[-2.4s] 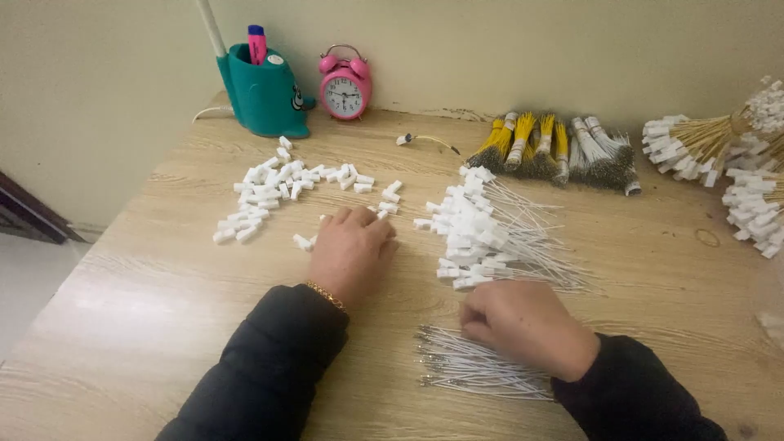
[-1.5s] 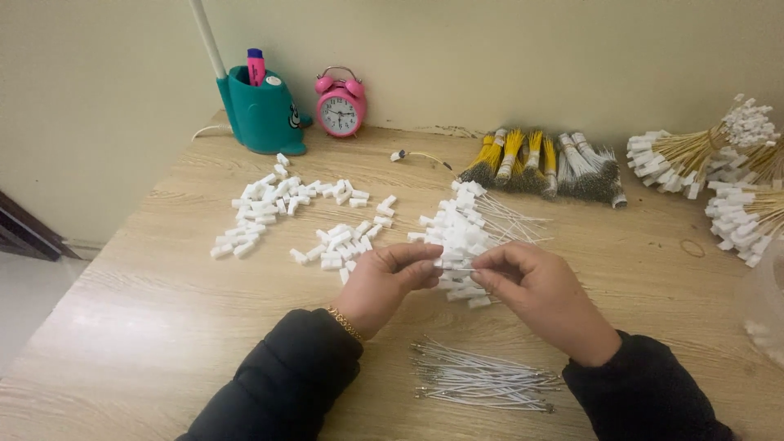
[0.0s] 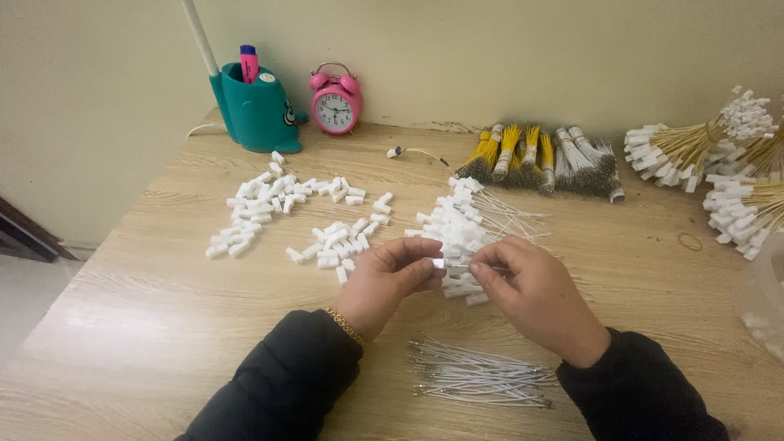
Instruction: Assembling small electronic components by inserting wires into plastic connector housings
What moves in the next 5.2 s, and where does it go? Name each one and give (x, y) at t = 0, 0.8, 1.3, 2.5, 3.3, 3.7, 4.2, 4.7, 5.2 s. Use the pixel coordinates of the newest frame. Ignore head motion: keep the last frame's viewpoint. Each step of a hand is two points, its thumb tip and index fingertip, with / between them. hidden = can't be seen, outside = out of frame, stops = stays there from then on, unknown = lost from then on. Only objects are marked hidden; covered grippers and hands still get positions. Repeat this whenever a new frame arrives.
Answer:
white plastic connector housing: (437, 263) (439, 263) (433, 261) (439, 263) (445, 266) (444, 257) (468, 231) hidden hidden
thin white wire with metal terminal: (480, 267) (480, 267) (487, 266) (485, 270) (478, 273) (474, 261) (502, 242) hidden hidden
left hand: (431, 264)/(439, 247) (433, 267)/(438, 245) (426, 264)/(431, 240) (434, 266)/(433, 240) (442, 269)/(439, 246) (443, 261)/(441, 236) (384, 253)/(390, 236) (369, 258)/(369, 254) (366, 257)/(366, 255)
right hand: (479, 266)/(474, 266) (475, 262)/(477, 269) (478, 266)/(482, 268) (471, 270)/(472, 272) (463, 271)/(462, 275) (467, 259)/(464, 264) (485, 238)/(487, 239) (489, 237)/(488, 234) (462, 310)/(457, 309)

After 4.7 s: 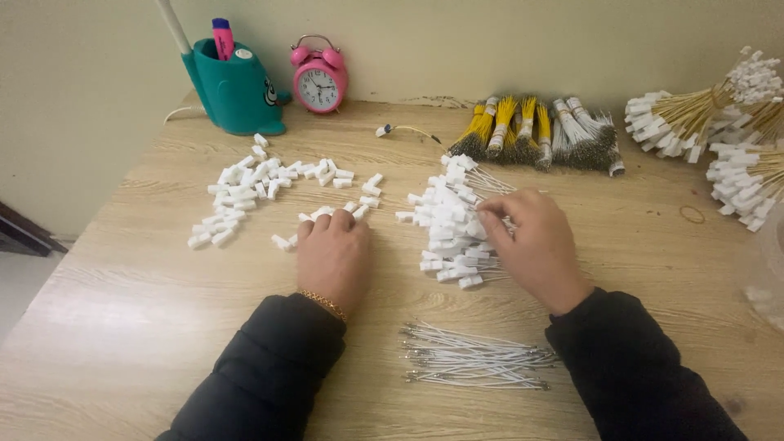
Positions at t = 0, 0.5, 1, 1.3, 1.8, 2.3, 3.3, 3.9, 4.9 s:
thin white wire with metal terminal: hidden hidden hidden hidden (460, 308) (453, 277) (470, 241) (500, 237) (488, 222)
left hand: (359, 242)/(360, 238) (356, 241)/(357, 239) (351, 237)/(351, 232) (357, 239)/(358, 238) (360, 245)/(364, 243) (365, 240)/(360, 240) (376, 241)/(364, 228) (424, 202)/(431, 184) (423, 194)/(427, 177)
right hand: (482, 216)/(481, 213) (454, 293)/(450, 292) (453, 329)/(457, 320) (453, 344)/(462, 339) (461, 309)/(464, 311) (460, 273)/(456, 278) (467, 235)/(466, 233) (472, 195)/(472, 189) (465, 200)/(467, 197)

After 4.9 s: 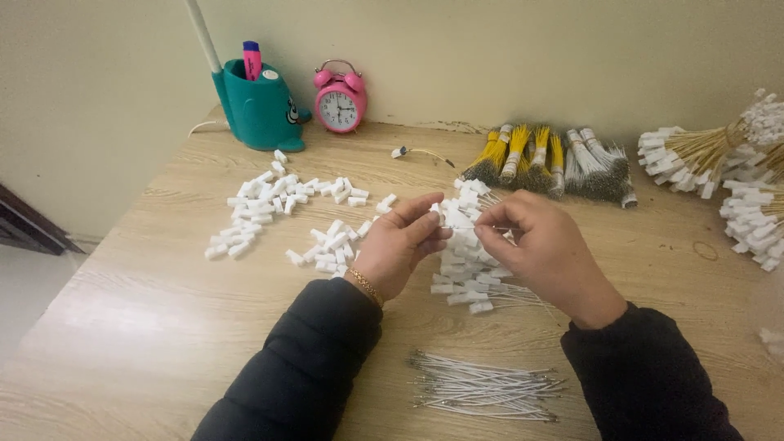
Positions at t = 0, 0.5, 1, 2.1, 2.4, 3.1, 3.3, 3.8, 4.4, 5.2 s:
white plastic connector housing: (436, 211) (440, 216) (444, 217) (448, 222) (449, 224) (453, 225) (454, 225) hidden hidden hidden
thin white wire with metal terminal: (500, 249) (498, 237) (500, 237) (496, 233) (497, 233) (492, 234) (491, 234) hidden hidden hidden
left hand: (435, 217)/(440, 200) (436, 209)/(441, 217) (436, 211)/(438, 222) (443, 215)/(439, 219) (442, 216)/(439, 221) (446, 219)/(442, 225) (448, 219)/(444, 225) (387, 227)/(386, 217) (381, 235)/(368, 228) (434, 231)/(430, 224)
right hand: (477, 226)/(480, 223) (479, 226)/(485, 227) (481, 224)/(486, 226) (477, 228)/(479, 226) (477, 226)/(479, 228) (468, 233)/(474, 233) (468, 232)/(474, 232) (476, 236)/(478, 230) (459, 364)/(468, 357) (467, 314)/(465, 313)

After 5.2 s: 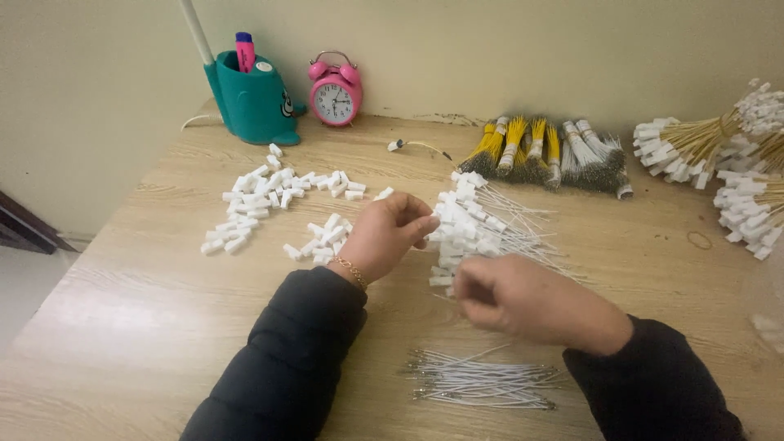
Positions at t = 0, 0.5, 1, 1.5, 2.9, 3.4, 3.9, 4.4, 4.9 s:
white plastic connector housing: (434, 218) (442, 213) (445, 214) (444, 216) (453, 224) (455, 221) (457, 223) (469, 233) (462, 221)
thin white wire with metal terminal: (461, 314) (487, 224) (495, 221) (500, 224) (496, 230) stops
left hand: (432, 224)/(428, 217) (434, 217)/(445, 204) (437, 216)/(444, 208) (437, 216)/(444, 205) (446, 224)/(454, 216) (448, 220)/(454, 212) (452, 222)/(458, 216) (463, 230)/(469, 224) (453, 220)/(460, 212)
right hand: (466, 306)/(463, 305) (491, 231)/(486, 222) (493, 222)/(491, 216) (492, 220)/(489, 222) (481, 230)/(481, 229) (481, 228)/(479, 228) (479, 227)/(480, 230) (484, 223)/(482, 225) (475, 230)/(477, 224)

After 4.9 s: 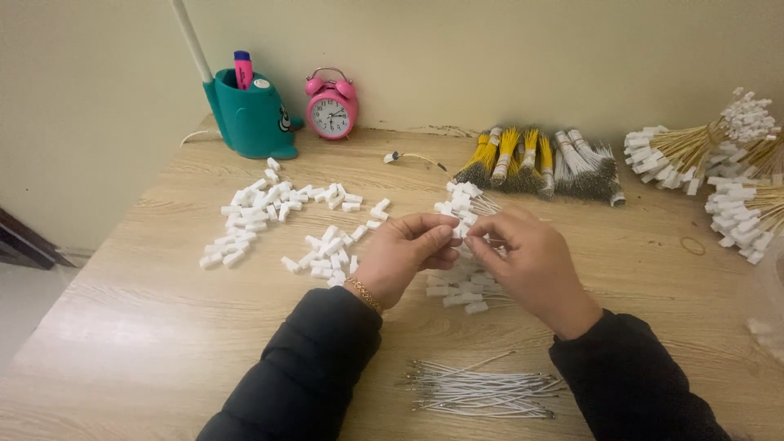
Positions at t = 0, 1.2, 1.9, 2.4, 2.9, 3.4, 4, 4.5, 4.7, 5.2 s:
thin white wire with metal terminal: (488, 244) (504, 237) hidden hidden hidden hidden hidden hidden hidden hidden
white plastic connector housing: hidden hidden hidden hidden (434, 216) (440, 220) (446, 215) (446, 214) (447, 215) (454, 224)
thin white wire with metal terminal: hidden hidden hidden hidden (460, 300) (511, 283) (509, 277) (507, 270) (503, 243) (498, 240)
left hand: (448, 230)/(454, 223) (406, 211)/(410, 195) (380, 234)/(385, 230) (416, 226)/(413, 225) (428, 219)/(434, 204) (432, 215)/(438, 201) (439, 211)/(438, 211) (437, 210)/(439, 210) (438, 211)/(439, 211) (448, 218)/(446, 218)
right hand: (470, 240)/(471, 234) (485, 231)/(485, 230) (477, 252)/(472, 248) (463, 382)/(464, 374) (455, 298)/(448, 299) (482, 232)/(478, 224) (482, 231)/(477, 229) (480, 233)/(478, 234) (484, 230)/(482, 234) (475, 234)/(478, 236)

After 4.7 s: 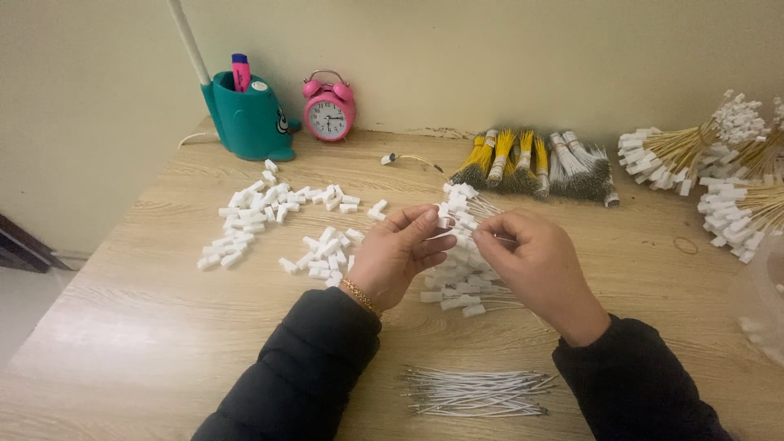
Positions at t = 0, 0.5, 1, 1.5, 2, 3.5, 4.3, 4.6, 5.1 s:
white plastic connector housing: (442, 216) (450, 224) (457, 231) (461, 235) hidden hidden hidden hidden hidden
thin white wire with metal terminal: hidden hidden hidden hidden hidden (471, 264) (508, 282) stops
left hand: (434, 211)/(434, 212) (443, 219)/(441, 218) (451, 226)/(449, 228) (371, 235)/(368, 222) (362, 237)/(357, 237) (431, 218)/(436, 200) (440, 217)/(439, 209) (433, 211)/(434, 210) (438, 213)/(435, 215)
right hand: (478, 229)/(477, 234) (470, 234)/(472, 236) (469, 237)/(469, 237) (478, 239)/(477, 236) (454, 374)/(456, 367) (482, 264)/(463, 261) (483, 237)/(480, 235) (482, 239)/(484, 237) (484, 238)/(489, 238)

